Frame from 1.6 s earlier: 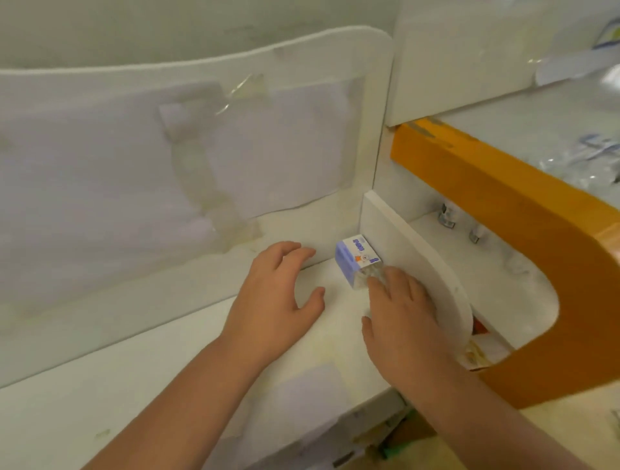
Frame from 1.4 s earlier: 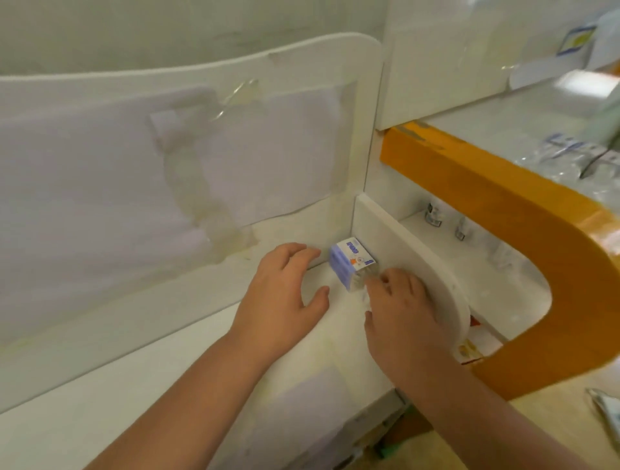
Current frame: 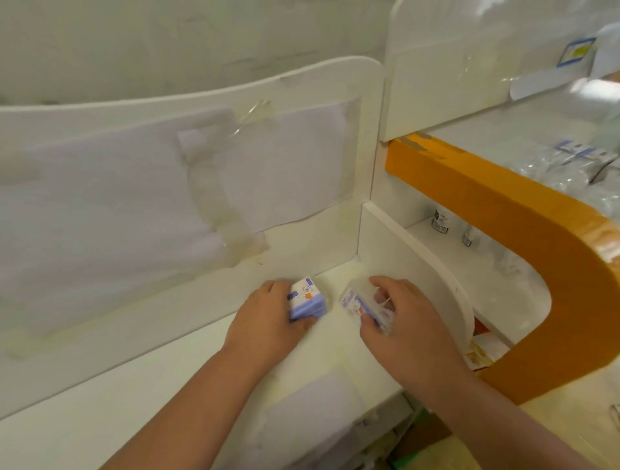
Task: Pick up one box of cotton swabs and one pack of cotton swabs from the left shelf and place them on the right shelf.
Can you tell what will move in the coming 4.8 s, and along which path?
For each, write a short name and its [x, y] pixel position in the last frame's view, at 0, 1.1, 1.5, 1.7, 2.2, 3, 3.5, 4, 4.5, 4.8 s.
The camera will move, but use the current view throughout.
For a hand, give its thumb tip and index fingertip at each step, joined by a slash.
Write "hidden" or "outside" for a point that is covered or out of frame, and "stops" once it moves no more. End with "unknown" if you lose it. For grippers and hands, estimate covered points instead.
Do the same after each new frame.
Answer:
blue and white cotton swab box: [305, 299] outside outside outside outside outside outside outside outside outside
clear flat cotton swab pack: [366, 303] hidden hidden hidden outside outside outside outside stops
left hand: [312, 316]/[293, 300] outside outside outside outside outside outside outside outside outside
right hand: [365, 312]/[369, 277] outside outside outside outside outside outside outside outside outside

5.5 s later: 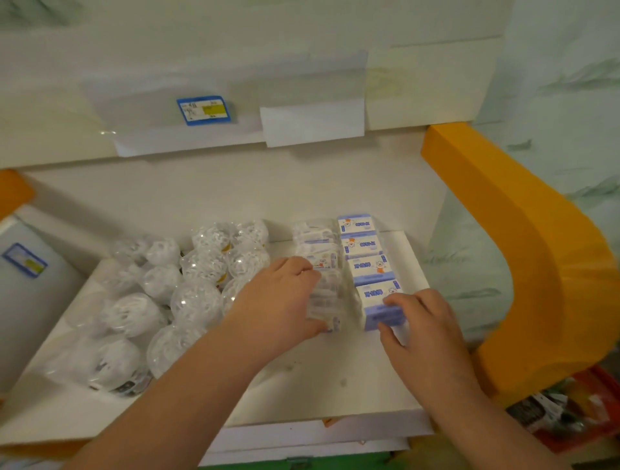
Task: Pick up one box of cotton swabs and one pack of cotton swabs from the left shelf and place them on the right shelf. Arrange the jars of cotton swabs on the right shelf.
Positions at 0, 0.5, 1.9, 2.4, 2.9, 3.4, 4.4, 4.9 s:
blue and white cotton swab box: [379, 303] [376, 302] [372, 299] [372, 299] [366, 302] stops
clear flat cotton swab pack: [326, 316] [339, 303] [334, 290] [338, 294] [321, 292] stops
clear cotton swab jar: [92, 315] [92, 315] [92, 315] [92, 315] [92, 315] [92, 315] [105, 310] [111, 308]
left hand: [333, 326]/[323, 273] [328, 307]/[328, 268] [336, 292]/[323, 253] [341, 284]/[327, 251] [272, 288]/[271, 246] [192, 362]/[188, 306] [69, 317]/[95, 300] [85, 291]/[111, 280]
right hand: [383, 330]/[386, 302] [357, 316]/[385, 267] [360, 289]/[381, 257] [358, 290]/[378, 258] [333, 292]/[337, 262] [215, 385]/[240, 298] [103, 316]/[116, 276] [97, 326]/[121, 299]

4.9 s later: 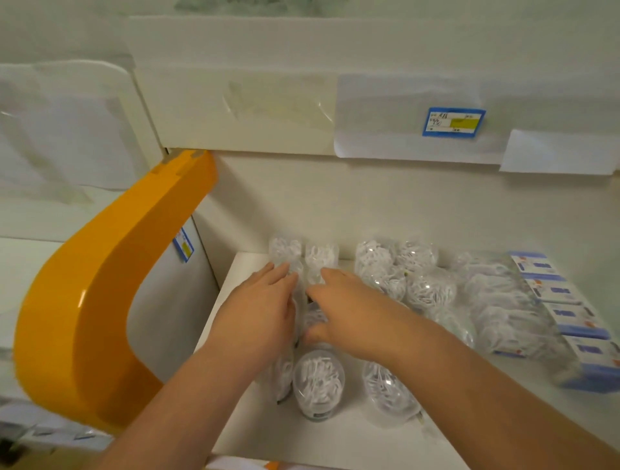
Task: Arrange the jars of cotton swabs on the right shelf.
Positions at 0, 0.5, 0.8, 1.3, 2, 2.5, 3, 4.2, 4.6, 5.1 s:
clear cotton swab jar: [319, 383] [319, 383] [319, 383] [319, 383] [317, 393] [314, 366] [312, 346] [317, 342] stops
clear cotton swab jar: [278, 378] [278, 378] [278, 378] [278, 378] [278, 387] [284, 367] [282, 344] [274, 341] stops
clear cotton swab jar: [314, 318] [317, 312] [318, 299] stops
clear cotton swab jar: [295, 315] [292, 307] [293, 299] [287, 301] stops
left hand: [285, 294]/[293, 284] [300, 306]/[295, 278] [303, 300]/[293, 278] [288, 305]/[280, 274] [285, 355]/[286, 298] [260, 399]/[283, 363] [259, 372]/[281, 342] [287, 261]/[284, 256] [291, 255]/[282, 235] [287, 254]/[284, 238]
right hand: [300, 336]/[310, 307] [312, 332]/[309, 288] [308, 322]/[309, 273] [310, 328]/[311, 274] [300, 384]/[299, 327] [327, 372]/[317, 366] [315, 353]/[317, 338] [314, 261]/[325, 249] [310, 259]/[320, 261] [312, 271]/[326, 267]

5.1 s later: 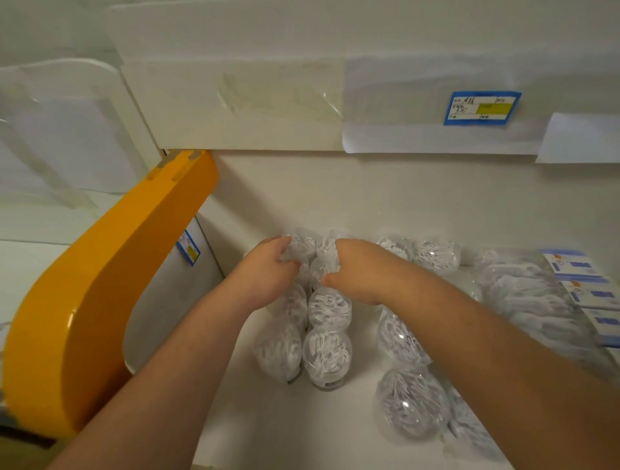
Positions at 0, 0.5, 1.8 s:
left hand: [294, 258]/[292, 240] [292, 293]/[285, 266] [415, 444]/[439, 390]
right hand: [321, 277]/[336, 272] [323, 299]/[337, 282] [491, 463]/[516, 386]

